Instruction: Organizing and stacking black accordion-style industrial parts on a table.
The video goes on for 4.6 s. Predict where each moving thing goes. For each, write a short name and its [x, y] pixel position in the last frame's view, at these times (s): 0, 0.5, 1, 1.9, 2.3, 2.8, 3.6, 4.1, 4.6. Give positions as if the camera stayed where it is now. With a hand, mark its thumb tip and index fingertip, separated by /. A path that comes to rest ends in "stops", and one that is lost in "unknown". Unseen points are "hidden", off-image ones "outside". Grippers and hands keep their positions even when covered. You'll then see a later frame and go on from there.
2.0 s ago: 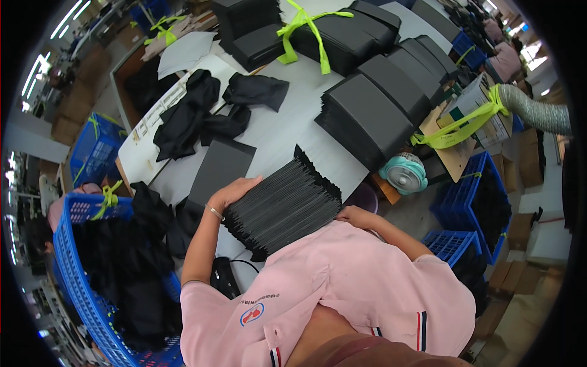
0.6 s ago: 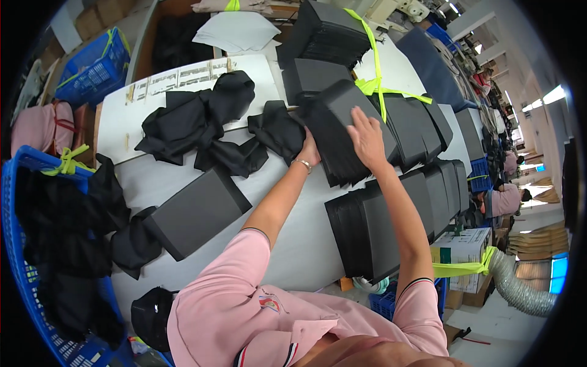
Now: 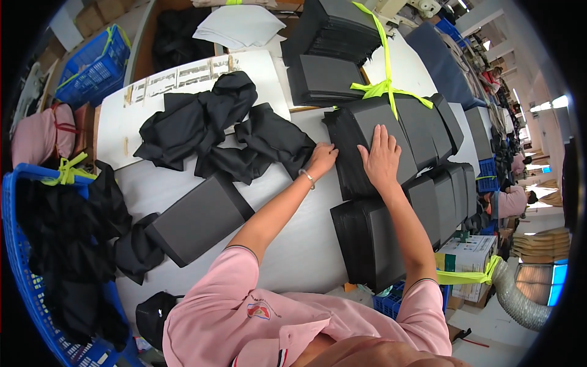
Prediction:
stack of dark gray fabric-edged panels: [335, 32] [335, 32] [335, 32] [357, 34] [357, 38] [356, 38] [355, 40] [354, 41] [342, 79]
black fabric piece: [277, 138] [260, 143] [262, 145] [279, 150] stops
left hand: [339, 154]/[334, 147] [306, 149]/[288, 137] [302, 157]/[289, 143] [353, 34]/[347, 17] [350, 32]/[347, 20] [348, 32]/[345, 20] [345, 36]/[348, 24] [362, 46]/[364, 34] [388, 86]/[379, 73]
right hand: [364, 149]/[383, 128] [361, 105]/[373, 99] [367, 50]/[362, 66] [357, 60]/[348, 63] [361, 56]/[347, 62] [362, 56]/[346, 60] [359, 58]/[343, 62] [368, 64]/[349, 58] [352, 70]/[329, 71]

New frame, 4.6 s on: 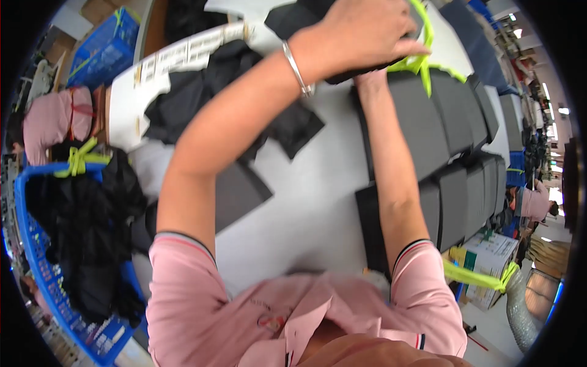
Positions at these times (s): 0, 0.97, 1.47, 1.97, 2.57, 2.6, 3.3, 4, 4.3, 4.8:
stack of dark gray fabric-edged panels: [353, 37] [299, 272] [279, 264] [278, 277] [282, 280] [282, 280] [282, 274] stops
left hand: [414, 47]/[400, 29] [310, 341]/[331, 322] [296, 317]/[307, 297] [279, 293]/[279, 272] [283, 310]/[284, 272] [282, 310]/[283, 271] [281, 306]/[282, 266] unknown
right hand: [365, 26]/[337, 28] [295, 258]/[307, 251] [271, 262]/[287, 235] [270, 266]/[277, 237] [336, 297]/[347, 286] [338, 301]/[345, 291] [332, 313]/[326, 307] [325, 315]/[327, 314] [325, 316]/[326, 315] [318, 310]/[323, 299]

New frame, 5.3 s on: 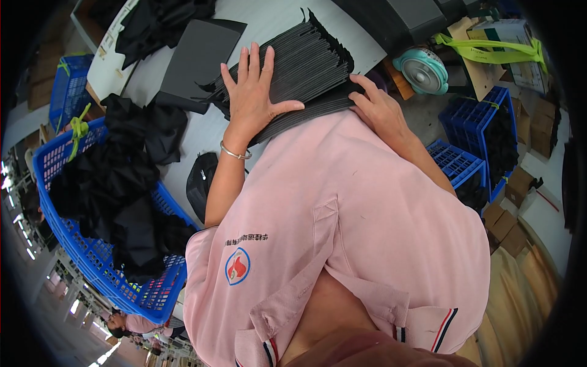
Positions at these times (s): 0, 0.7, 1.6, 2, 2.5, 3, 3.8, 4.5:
right hand: [356, 107]/[355, 97] [355, 108]/[348, 89] [354, 104]/[350, 92] [353, 103]/[347, 88] [346, 106]/[347, 72] [346, 110]/[336, 68] [348, 107]/[342, 83] [345, 106]/[333, 64]

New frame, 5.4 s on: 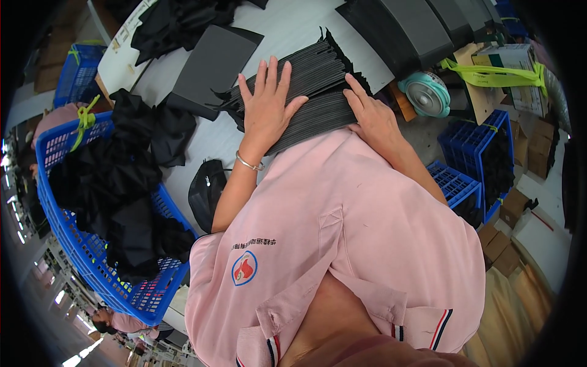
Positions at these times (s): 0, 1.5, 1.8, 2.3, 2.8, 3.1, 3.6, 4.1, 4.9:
right hand: [353, 126]/[348, 93] [334, 115]/[343, 80] [332, 112]/[343, 77] [330, 109]/[343, 75] [332, 105]/[346, 85] [330, 105]/[343, 80] [326, 101]/[339, 68] [331, 100]/[342, 76] [332, 97]/[343, 84]

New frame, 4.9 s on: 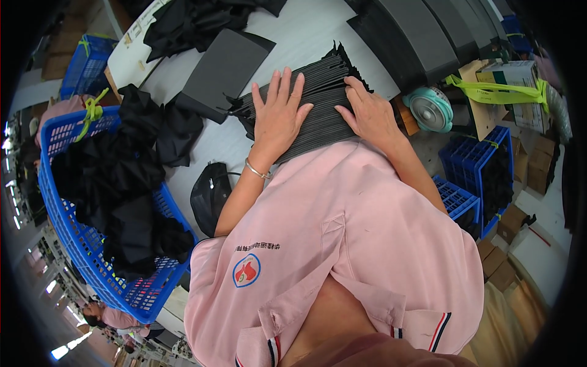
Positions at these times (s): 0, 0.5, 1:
right hand: [339, 108]/[351, 96] [337, 107]/[342, 78] [335, 106]/[343, 79]

